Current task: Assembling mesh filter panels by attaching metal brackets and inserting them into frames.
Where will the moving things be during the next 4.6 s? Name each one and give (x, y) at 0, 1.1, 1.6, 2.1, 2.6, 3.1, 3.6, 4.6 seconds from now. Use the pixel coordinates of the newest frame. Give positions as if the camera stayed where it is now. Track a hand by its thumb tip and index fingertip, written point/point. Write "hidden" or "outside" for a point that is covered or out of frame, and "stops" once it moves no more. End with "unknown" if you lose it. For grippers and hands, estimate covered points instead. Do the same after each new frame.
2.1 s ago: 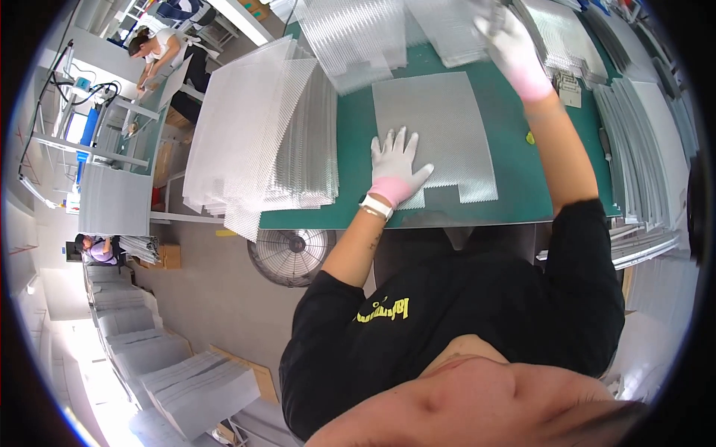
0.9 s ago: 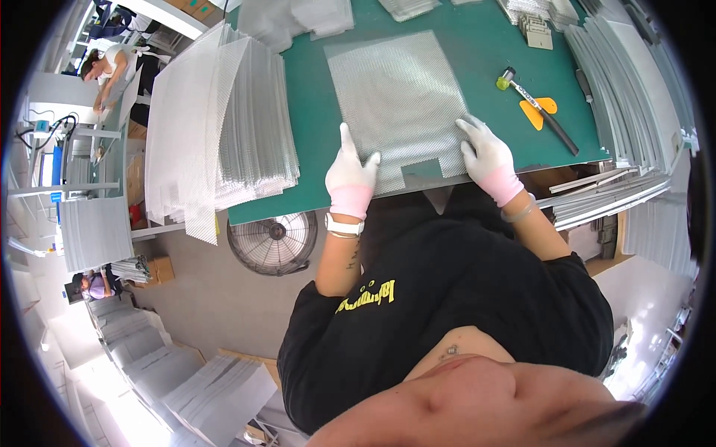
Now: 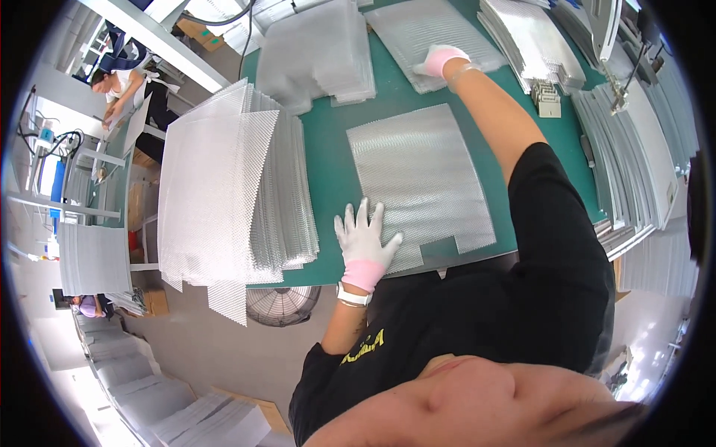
notched metal mesh sheet: (431, 39) (459, 233) (446, 204) (424, 197) (423, 188) stops
left hand: (397, 235)/(378, 205) (430, 229)/(409, 202) (414, 238)/(379, 212) (407, 235)/(376, 210) (406, 235)/(377, 210) (414, 236)/(394, 212) (419, 241)/(396, 211) (423, 237)/(395, 207)
right hand: (418, 64)/(436, 55) (468, 260)/(482, 222) (486, 213)/(503, 166) (475, 212)/(480, 180) (478, 214)/(478, 187) (357, 54)/(367, 43) (335, 53)/(350, 38) (323, 11)/outside

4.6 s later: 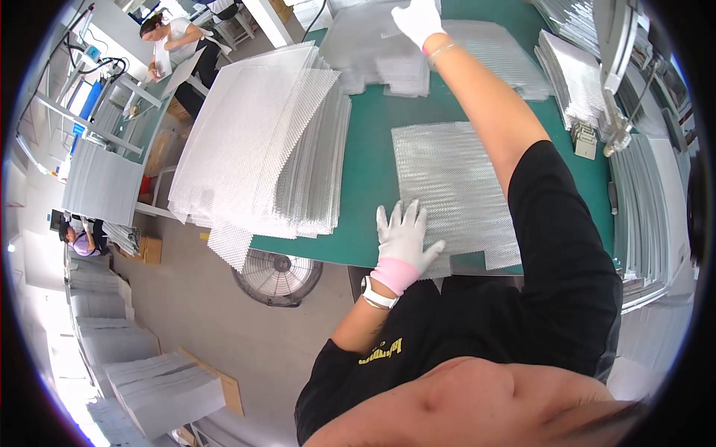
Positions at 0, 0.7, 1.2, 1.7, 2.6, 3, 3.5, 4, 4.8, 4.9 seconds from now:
notched metal mesh sheet: (375, 47) (463, 142) (455, 193) (454, 197) (454, 195) (460, 196) (460, 196) (460, 196) hidden hidden
shiny notched metal mesh sheet: (576, 78) (576, 78) (576, 78) (576, 78) (576, 78) (576, 78) (565, 77) (547, 85) (452, 186) (451, 192)
left hand: (438, 243)/(417, 208) (397, 243)/(358, 199) (422, 249)/(382, 218) (419, 248)/(382, 215) (417, 245)/(409, 218) (409, 241)/(406, 219) (364, 250)/(348, 222) (446, 250)/(436, 211) (427, 237)/(391, 199) (426, 239)/(395, 203)
right hand: (383, 11)/outside (543, 167)/(537, 138) (513, 235)/(514, 212) (503, 236)/(506, 215) (472, 259)/(489, 227) (544, 108)/(551, 103) (553, 71)/(566, 73) (551, 129)/(576, 91) (503, 221)/(520, 176) (499, 222)/(514, 179)

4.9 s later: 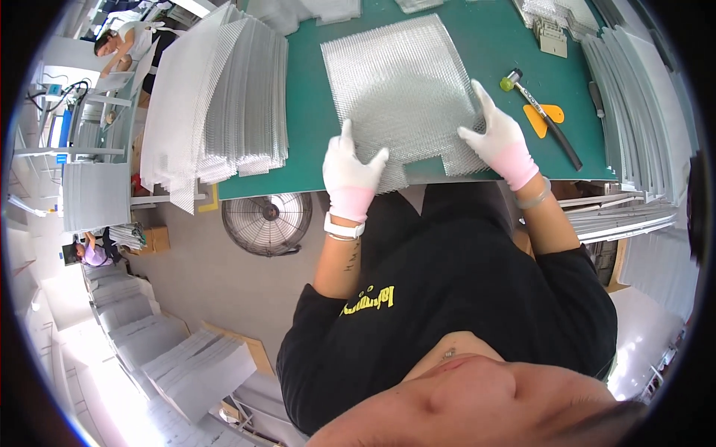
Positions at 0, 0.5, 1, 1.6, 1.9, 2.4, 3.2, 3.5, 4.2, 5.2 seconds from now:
shiny notched metal mesh sheet: (403, 98) (401, 102) (407, 111) (407, 111) (407, 111) (409, 114) (411, 120) (413, 124) (409, 125) (442, 149)
gray latch bracket: (553, 42) (553, 42) (555, 44) (501, 149) (430, 215) (431, 215) (438, 197) (439, 196) (434, 196) (490, 209)
left hand: (385, 150)/(345, 118) (385, 153)/(349, 124) (384, 156)/(371, 120) (392, 199)/(404, 196) (365, 187)/(371, 181) (371, 193)/(380, 184) (404, 190)/(413, 192) (410, 194)/(416, 191) (419, 207)/(430, 202) (471, 201)/(479, 167)
right hand: (464, 127)/(475, 80) (462, 130)/(469, 96) (551, 44)/(544, 25) (498, 154)/(493, 138) (432, 218)/(427, 192) (432, 216)/(429, 189) (444, 195)/(437, 192) (442, 195)/(438, 194) (455, 185)/(450, 191) (489, 190)/(484, 190)

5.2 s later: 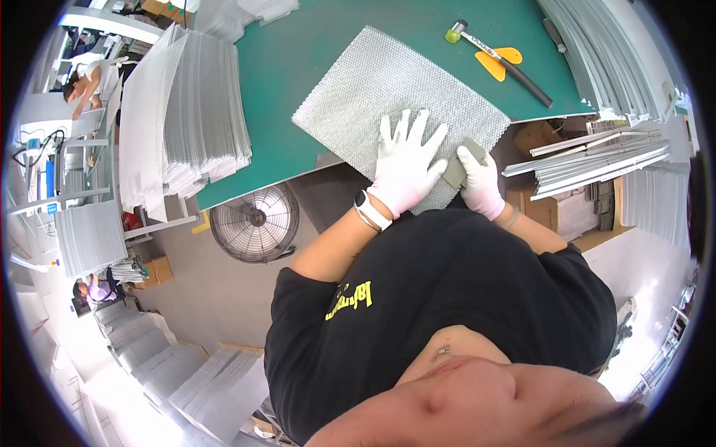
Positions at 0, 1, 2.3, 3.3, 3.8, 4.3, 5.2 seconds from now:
shiny notched metal mesh sheet: (397, 112) (387, 118) (386, 85) (386, 85) (386, 85) (386, 85) (359, 54)
gray latch bracket: (462, 163) (437, 173) (400, 155) (400, 155) (400, 155) (400, 155) (371, 109)
bendable metal frame strip: hidden hidden (581, 156) (412, 181) (440, 257) (477, 195) (471, 201)
left hand: (443, 160)/(443, 124) (370, 179)/(373, 161) (418, 161)/(412, 110) (183, 229)/(190, 201) (289, 162)/(325, 151) (428, 146)/(441, 137) (414, 62)/(412, 52)
right hand: (460, 147)/(456, 148) (463, 148)/(443, 151) (538, 168)/(533, 156) (574, 161)/(546, 148) (570, 20)/(533, 18) (440, 90)/(429, 94) (447, 120)/(440, 86)

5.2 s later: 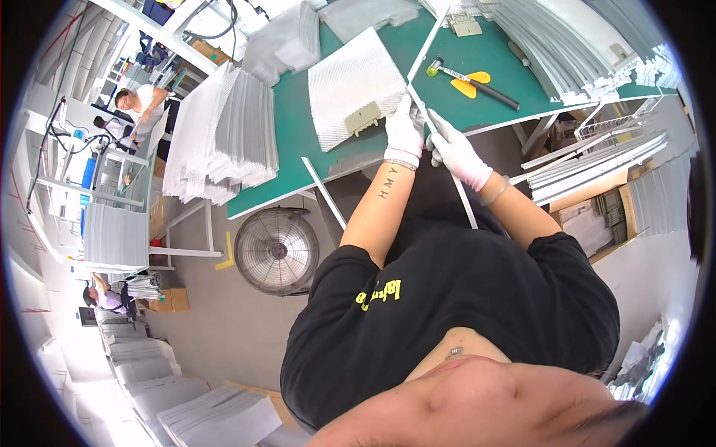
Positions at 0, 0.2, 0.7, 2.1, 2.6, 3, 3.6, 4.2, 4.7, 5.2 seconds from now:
shiny notched metal mesh sheet: (358, 87) (358, 84) (360, 86) (260, 87) outside (245, 2) (246, 19) (273, 49) (325, 77) (324, 75)
gray latch bracket: (362, 117) (362, 114) (372, 115) (312, 148) (259, 45) (289, 52) (284, 63) (294, 75) (326, 103) (335, 108)
bendable metal frame strip: (464, 207) (465, 205) (474, 201) (411, 231) (353, 140) (358, 135) (349, 130) (346, 123) (364, 135) (366, 139)
left hand: (404, 96)/(403, 89) (405, 95)/(401, 88) (407, 116)/(415, 110) (256, 210)/(256, 175) (235, 89)/(228, 86) (268, 101)/(265, 106) (239, 97)/(239, 96) (277, 118)/(272, 118) (315, 138)/(309, 130) (349, 142)/(293, 154)
right hand: (432, 136)/(426, 112) (434, 140)/(429, 117) (406, 88)/(413, 92) (391, 98)/(380, 94) (346, 13)/(353, 10) (373, 39)/(368, 29) (366, 17)/(372, 15) (390, 54)/(386, 35) (406, 98)/(405, 78) (385, 127)/(415, 80)

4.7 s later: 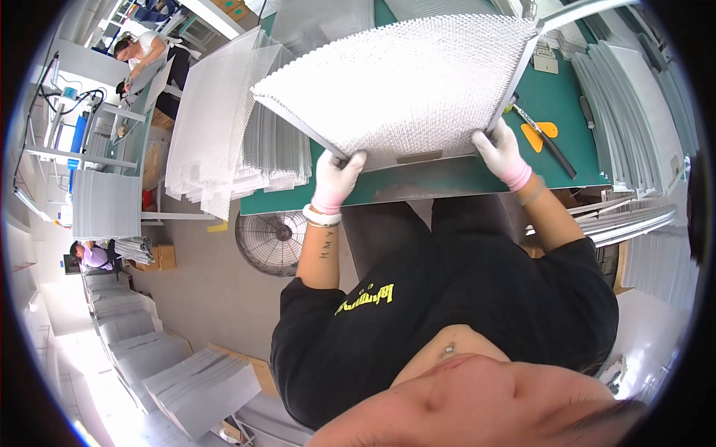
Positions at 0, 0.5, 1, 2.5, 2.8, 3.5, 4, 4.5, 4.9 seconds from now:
shiny notched metal mesh sheet: (403, 95) (395, 85) (420, 121) (439, 265) (433, 264) (422, 127) (424, 118) (399, 136) (387, 125)
gray latch bracket: (418, 156) (417, 153) (420, 159) (429, 170) (415, 171) (420, 166) (426, 159) (403, 177) (397, 173)
bendable metal frame strip: (421, 162) (417, 162) (422, 161) (432, 162) (416, 163) (422, 129) (428, 163) (403, 180) (398, 177)
left hand: (362, 152)/(354, 137) (395, 156)/(328, 157) (291, 157)/(292, 131) (441, 163)/(445, 159) (434, 161)/(438, 152) (333, 171)/(324, 162) (322, 139)/(317, 129) (331, 125)/(319, 109) (316, 106)/(244, 112)
right hand: (476, 132)/(478, 106) (440, 152)/(487, 112) (543, 82)/(521, 58) (533, 285)/(549, 271) (533, 285)/(549, 268) (547, 109)/(533, 87) (516, 77)/(498, 34) (483, 86)/(465, 79) (453, 72)/(389, 61)

